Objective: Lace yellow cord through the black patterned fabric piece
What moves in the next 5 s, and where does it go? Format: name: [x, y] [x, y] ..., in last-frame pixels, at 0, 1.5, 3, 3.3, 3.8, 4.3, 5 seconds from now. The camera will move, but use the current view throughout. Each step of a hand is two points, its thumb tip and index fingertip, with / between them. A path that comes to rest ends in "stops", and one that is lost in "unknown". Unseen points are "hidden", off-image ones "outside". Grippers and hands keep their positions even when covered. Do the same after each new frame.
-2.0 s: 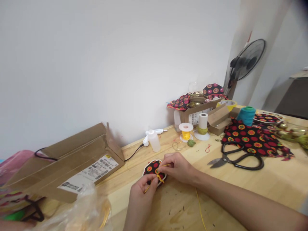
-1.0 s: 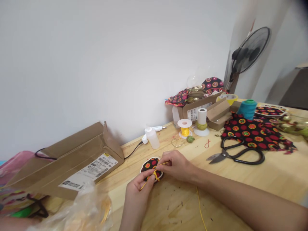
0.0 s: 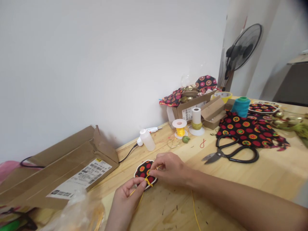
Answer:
left hand: [147, 181]/[147, 182] [153, 183]/[153, 184] [150, 179]/[154, 182] [148, 179]/[151, 176] [147, 180]/[147, 174] [149, 181]/[147, 173] [149, 181]/[149, 179]
right hand: [150, 174]/[150, 173] [154, 171]/[155, 176] [152, 179]/[150, 179] [152, 179]/[151, 181] [150, 182]/[149, 184] [147, 181]/[148, 183] [152, 184]/[153, 180]

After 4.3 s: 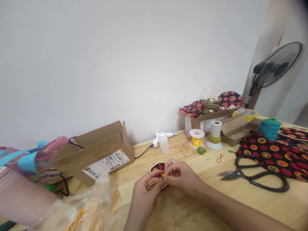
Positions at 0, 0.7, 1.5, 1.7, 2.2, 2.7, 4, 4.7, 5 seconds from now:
left hand: [166, 179]/[162, 172] [165, 180]/[164, 178] [161, 178]/[160, 179] [160, 181]/[160, 179] [164, 180]/[166, 180] [164, 180]/[166, 184] [164, 179]/[166, 179] stops
right hand: [163, 178]/[164, 181] [167, 184]/[167, 180] [176, 167]/[173, 169] [174, 168]/[172, 170] [169, 177]/[165, 178] [169, 174]/[166, 177] [165, 175]/[162, 178] [165, 172]/[166, 177] [167, 171]/[166, 175]

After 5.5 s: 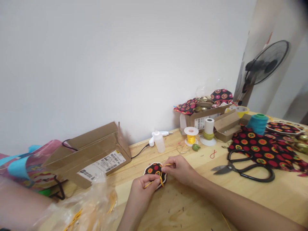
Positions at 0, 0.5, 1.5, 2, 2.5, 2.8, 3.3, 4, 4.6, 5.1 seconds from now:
black patterned fabric piece with white trim: [155, 172] [154, 172] [153, 172] [152, 176] [155, 177] [154, 177] [154, 180] [157, 171] [153, 174] [154, 176]
yellow cord: [161, 176] [159, 176] [159, 177] [157, 176] [161, 177] [159, 177] [159, 179] [164, 168] [160, 177] [161, 177]
left hand: [161, 178]/[162, 179] [160, 177]/[160, 178] [159, 176]/[158, 180] [158, 176]/[158, 175] [162, 179]/[161, 177] [162, 179]/[161, 178] [160, 181]/[161, 179] [165, 169]/[167, 171] [161, 172]/[164, 180] [162, 175]/[165, 183]
right hand: [163, 169]/[162, 171] [161, 174]/[158, 175] [162, 171]/[160, 175] [162, 171]/[158, 175] [164, 170]/[161, 174] [165, 171]/[163, 178] [164, 170]/[161, 174] [166, 160]/[166, 166] [165, 168]/[165, 176] [164, 169]/[165, 176]

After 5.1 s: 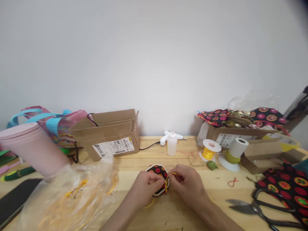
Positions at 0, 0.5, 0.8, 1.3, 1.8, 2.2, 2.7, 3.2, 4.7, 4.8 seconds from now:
left hand: [167, 180]/[168, 189] [167, 178]/[171, 185] [166, 178]/[170, 186] [164, 177]/[169, 184] [167, 178]/[171, 186] [167, 176]/[169, 180] [165, 175]/[164, 177] [164, 178]/[163, 176] [163, 180]/[164, 165] [163, 180]/[164, 167]
right hand: [171, 174]/[170, 182] [174, 171]/[173, 179] [174, 172]/[173, 180] [178, 167]/[170, 170] [169, 180]/[162, 175] [169, 177]/[167, 179] [168, 179]/[167, 182] [168, 181]/[167, 184] [200, 190]/[196, 207] [215, 204]/[207, 229]

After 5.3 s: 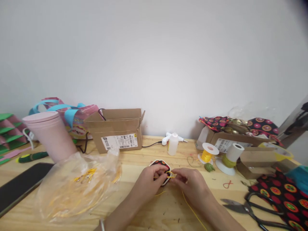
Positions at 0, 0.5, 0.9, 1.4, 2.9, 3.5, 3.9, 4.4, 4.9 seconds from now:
left hand: [167, 175]/[171, 172] [165, 171]/[169, 178] [165, 174]/[169, 176] stops
right hand: [173, 179]/[169, 176] [180, 177]/[172, 177] [176, 176]/[171, 178] [169, 173]/[165, 175] [173, 170]/[169, 173] stops

